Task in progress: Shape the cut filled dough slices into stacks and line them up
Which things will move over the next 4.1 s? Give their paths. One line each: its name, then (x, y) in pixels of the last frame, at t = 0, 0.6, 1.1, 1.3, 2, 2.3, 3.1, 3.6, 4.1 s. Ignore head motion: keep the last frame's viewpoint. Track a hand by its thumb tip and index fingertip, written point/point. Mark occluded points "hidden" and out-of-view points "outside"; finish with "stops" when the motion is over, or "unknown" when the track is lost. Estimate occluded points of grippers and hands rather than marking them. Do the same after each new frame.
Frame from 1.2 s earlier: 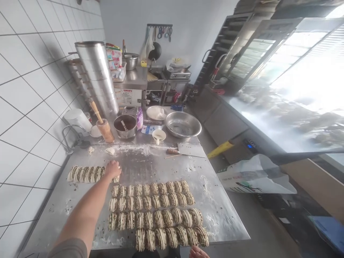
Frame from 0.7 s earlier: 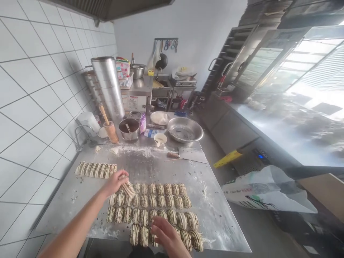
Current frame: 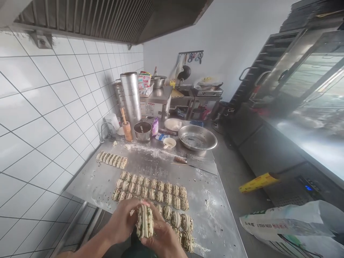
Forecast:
striped filled dough stack: (144, 220) (152, 230) (119, 209) (123, 208) stops
striped filled dough stack: (123, 163) (123, 163) (123, 163) (123, 163) (124, 165) (123, 166) (138, 222) (144, 223) (116, 204)
left hand: (145, 214)/(150, 214) (148, 216)/(152, 210) (124, 203)/(122, 202) (126, 204)/(124, 203) (127, 156)/(127, 154) (124, 158)/(126, 156) (131, 206)/(143, 196) (138, 212)/(147, 216) (117, 197)/(115, 193)
right hand: (142, 239)/(139, 233) (160, 239)/(148, 230) (171, 204)/(170, 207) (164, 197)/(163, 202) unknown

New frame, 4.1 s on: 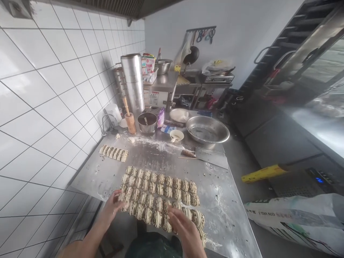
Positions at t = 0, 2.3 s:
striped filled dough stack: (124, 156) (150, 234)
left hand: (126, 201)/(123, 194) (147, 236)/(158, 220)
right hand: (171, 211)/(167, 211) outside

